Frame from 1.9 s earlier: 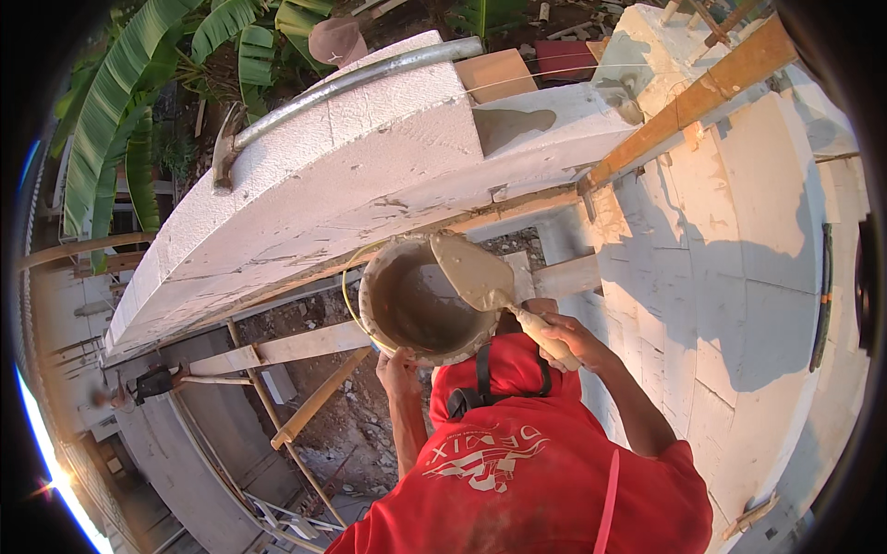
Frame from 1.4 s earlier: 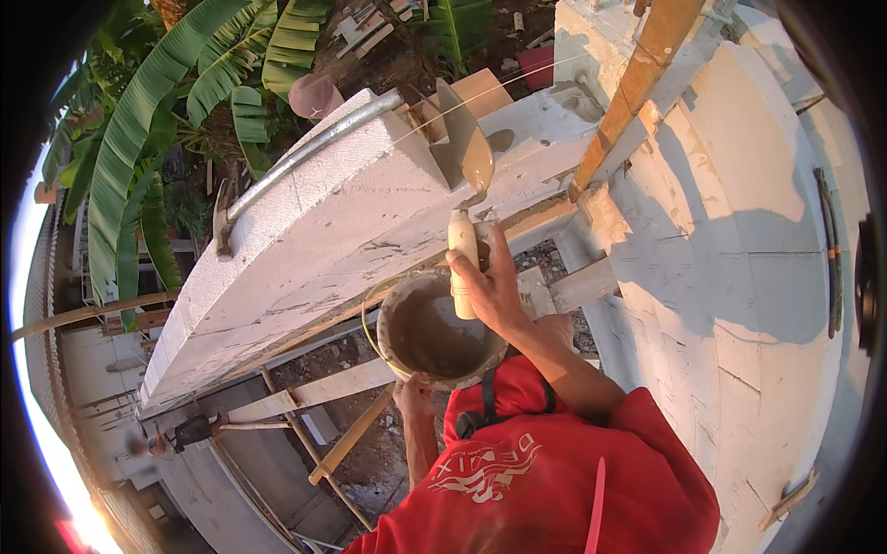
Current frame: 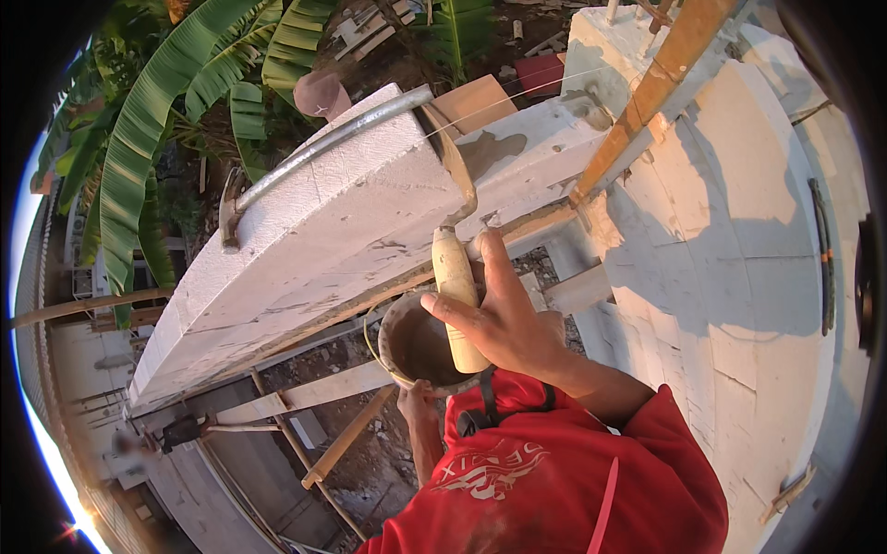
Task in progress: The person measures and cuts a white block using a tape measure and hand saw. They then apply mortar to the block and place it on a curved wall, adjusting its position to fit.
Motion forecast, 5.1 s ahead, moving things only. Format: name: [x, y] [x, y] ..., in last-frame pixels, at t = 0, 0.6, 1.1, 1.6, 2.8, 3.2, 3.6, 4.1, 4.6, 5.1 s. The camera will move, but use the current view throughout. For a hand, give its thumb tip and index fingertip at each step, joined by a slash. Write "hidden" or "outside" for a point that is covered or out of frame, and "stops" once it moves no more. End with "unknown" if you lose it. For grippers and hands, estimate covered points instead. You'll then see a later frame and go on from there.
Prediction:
mortar bucket with yellow handle: [424, 343] [440, 324] [439, 331] [456, 314] [461, 302] [475, 298] [471, 297] [461, 304] stops
trowel with pale wooden handle: [453, 224] [510, 211] [468, 200] [582, 161] [501, 317] [517, 299] [566, 224] [573, 184] [547, 184] [573, 188]
left hand: [422, 382]/[417, 376] [421, 366]/[415, 361] [424, 368]/[419, 364] [436, 353]/[432, 350] [442, 345]/[435, 331] [451, 339]/[445, 331] [447, 338]/[440, 332] [438, 347]/[432, 342] stops
right hand: [433, 302]/[468, 256] [525, 241]/[516, 231] [468, 250]/[482, 225] [586, 206]/[596, 181] [523, 328]/[512, 312] [549, 324]/[553, 302] [596, 248]/[590, 245] [603, 188]/[574, 193] [551, 193]/[573, 184] [581, 204]/[595, 193]

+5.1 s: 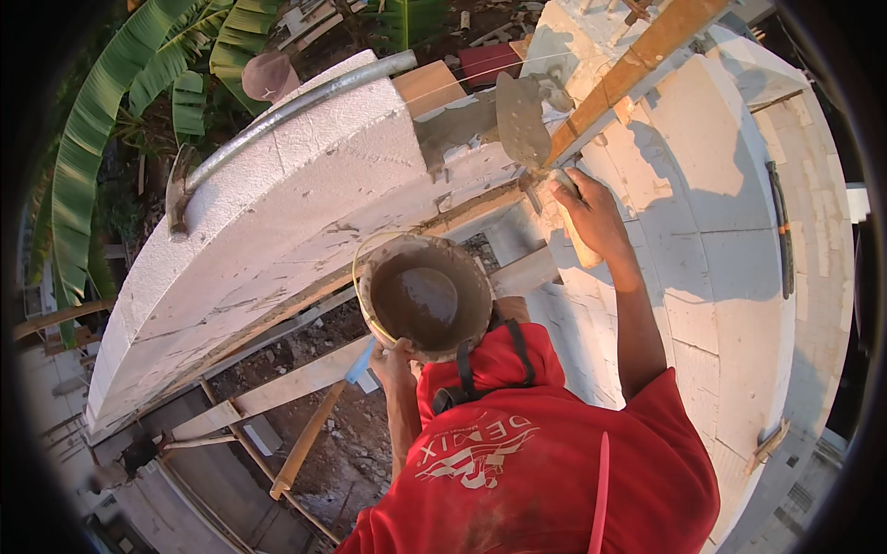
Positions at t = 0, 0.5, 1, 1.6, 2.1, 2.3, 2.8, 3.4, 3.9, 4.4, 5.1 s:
mortar bucket with yellow handle: [424, 296] [422, 292] [417, 300] [411, 318] [412, 312] [412, 313] [412, 309] [414, 307] [412, 305] [409, 301] [421, 292]
trowel with pale wooden handle: [541, 169] [532, 263] [449, 296] [440, 310] [439, 306] [439, 304] [441, 302] [442, 300] [440, 298] [443, 298] [466, 296]
left hand: [405, 341]/[397, 335] [404, 336]/[396, 331] [398, 346]/[391, 339] [398, 364]/[392, 357] [402, 360]/[393, 352] [403, 359]/[393, 350] [401, 355]/[394, 350] [405, 352]/[397, 346] [400, 350]/[394, 346] [401, 350]/[395, 346] [403, 343]/[400, 337]
right hand: [551, 185]/[560, 175] [540, 291]/[548, 279] [575, 169]/[575, 159] [600, 130]/[597, 113] [588, 131]/[594, 117] [599, 134]/[602, 125] [599, 105]/[588, 72] [597, 124]/[592, 105] [544, 257]/[545, 240] [472, 310]/[467, 280] [503, 314]/[489, 283]

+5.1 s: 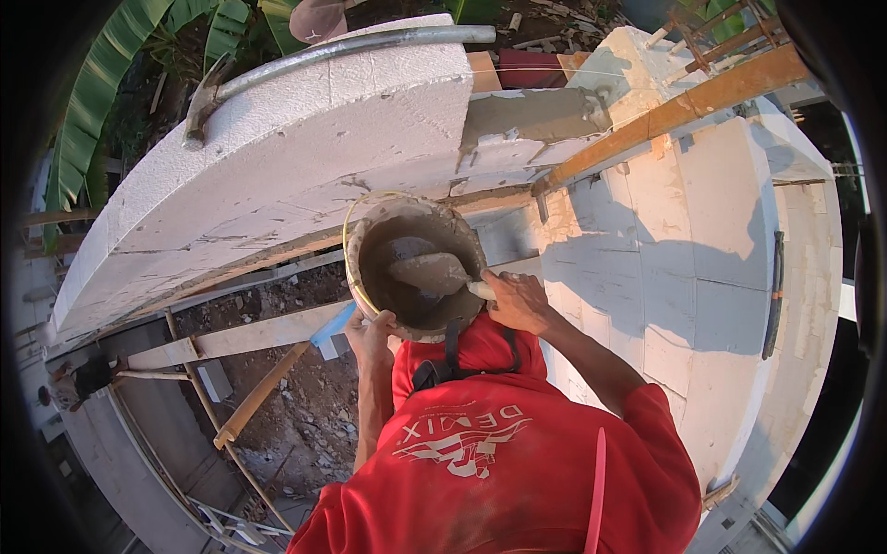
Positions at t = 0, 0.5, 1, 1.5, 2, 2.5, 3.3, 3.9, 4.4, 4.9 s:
mortar bucket with yellow handle: [414, 267] [416, 268] [410, 271] [401, 285] [378, 313] [379, 318] [398, 315] stops
trowel with pale wooden handle: [459, 281] [460, 276] [506, 259] [587, 144] [517, 245] [405, 271] [402, 280] [403, 284] [403, 286] [401, 291]
left hand: [385, 314]/[383, 307] [386, 313]/[382, 308] [379, 317]/[373, 309] [394, 325]/[388, 320] [400, 338]/[390, 334] [406, 328]/[398, 331] [418, 325]/[415, 326] [447, 350]/[452, 353] [511, 345]/[516, 326] [425, 442]/[419, 457]
right hand: [491, 308]/[484, 274] [491, 306]/[484, 276] [542, 298]/[529, 288] [597, 173]/[604, 147] [545, 274]/[535, 258] [419, 275]/[417, 270] [412, 276]/[408, 272] [409, 280]/[401, 277] [411, 283]/[406, 278] [411, 287]/[402, 282]

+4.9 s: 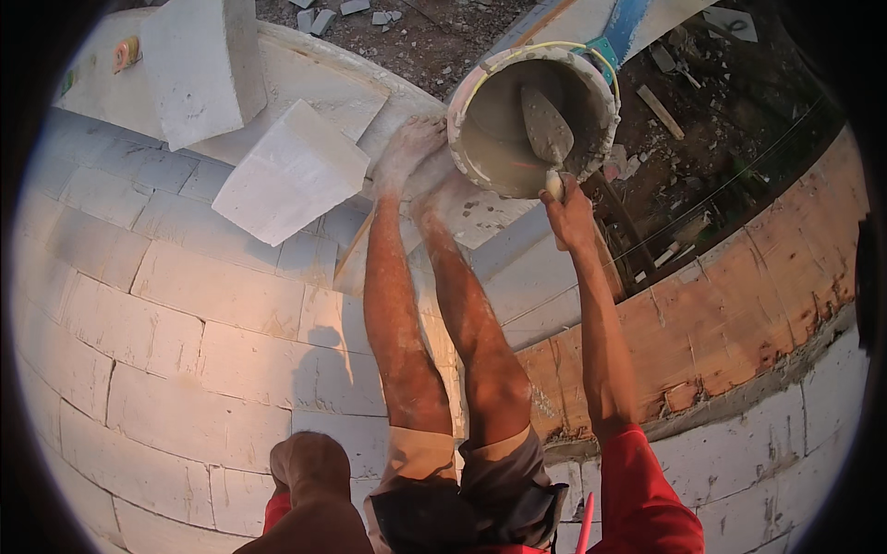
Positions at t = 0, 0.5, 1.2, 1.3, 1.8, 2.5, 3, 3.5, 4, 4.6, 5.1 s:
trowel with pale wooden handle: [552, 155] [530, 155] [530, 162] stops
orange tape measure: [126, 53] [126, 53] [126, 53] [126, 53] [126, 53] [126, 53] [126, 53] [126, 53] [150, 117] [263, 282] [291, 294]
right hand: [545, 193]/[560, 177] [532, 203]/[558, 186] [496, 301]/[521, 277] [481, 339]/[505, 312] outside [574, 494]/[582, 470] [562, 353]/[577, 320] [209, 121]/[183, 84] [220, 128]/[191, 86] [298, 275]/[325, 244] [348, 307]/[352, 250]

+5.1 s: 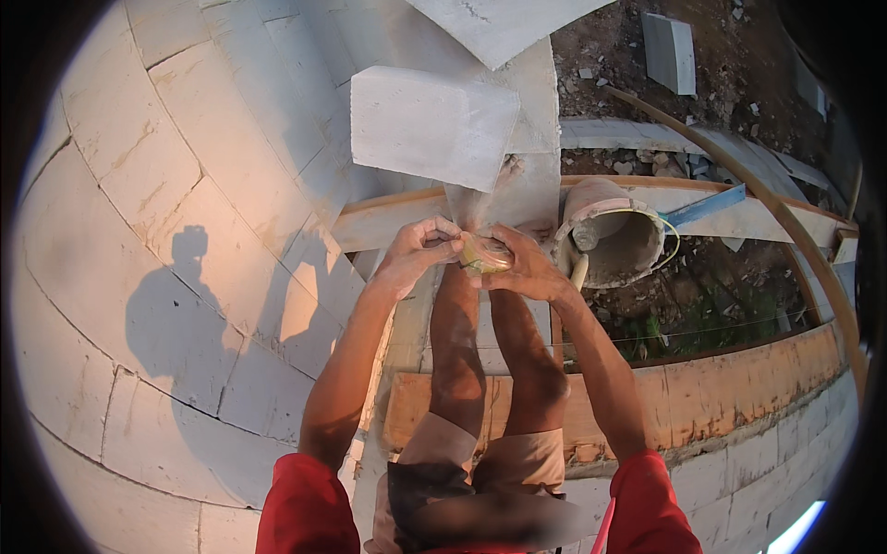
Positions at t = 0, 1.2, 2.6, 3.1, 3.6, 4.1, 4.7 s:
orange tape measure: [484, 255] [495, 226] [553, 146] [523, 252] [504, 206] stops
small white cut block: [432, 127] [432, 127] [432, 127] [432, 127] [432, 127] [431, 123] [434, 201]
left hand: [461, 244]/[462, 238] [451, 207]/[449, 193] [346, 82]/[337, 77] [334, 130]/[322, 125] [429, 164]/[443, 159] [441, 169]/[433, 147] [378, 222]/[408, 216]
right hand: [475, 287]/[480, 239] [489, 237]/[498, 200] [535, 162]/[543, 118] [501, 264]/[534, 224] [490, 201]/[522, 203] [535, 267]/[553, 258] [571, 268]/[578, 272]

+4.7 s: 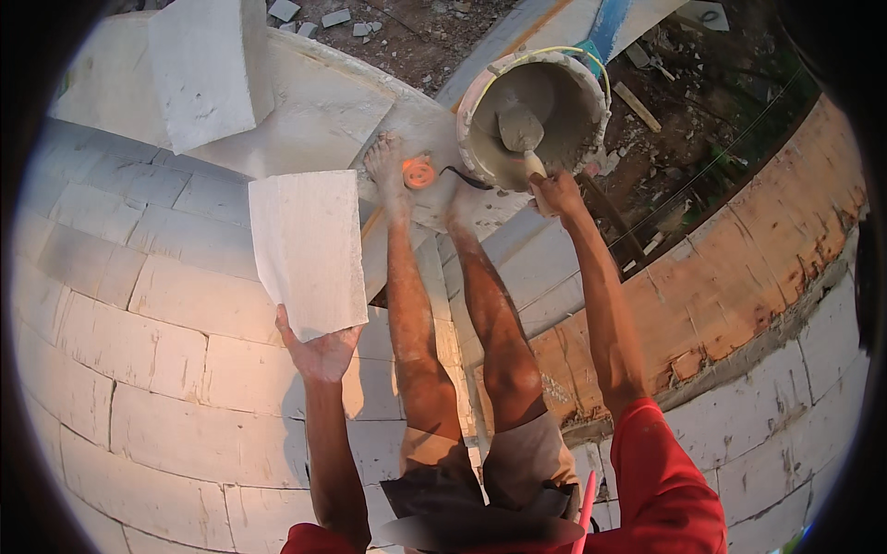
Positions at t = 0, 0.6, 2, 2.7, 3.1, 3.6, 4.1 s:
trowel with pale wooden handle: [528, 150] [513, 146] [411, 197] [579, 186] [542, 125] [526, 150] [546, 192]
small white cut block: [309, 252] [348, 174] [309, 176] stops
left hand: [273, 307]/[309, 275] [287, 238]/[334, 211] [237, 208]/[287, 200] [234, 214]/[282, 202] [233, 222]/[273, 206] [238, 225]/[269, 208] [227, 211]/[271, 207]
right hand: [538, 175]/[555, 171] [514, 170]/[530, 156] [490, 241]/[467, 206] [596, 239]/[605, 237] [543, 151]/[562, 149] [548, 176]/[554, 180] [581, 243]/[585, 234]

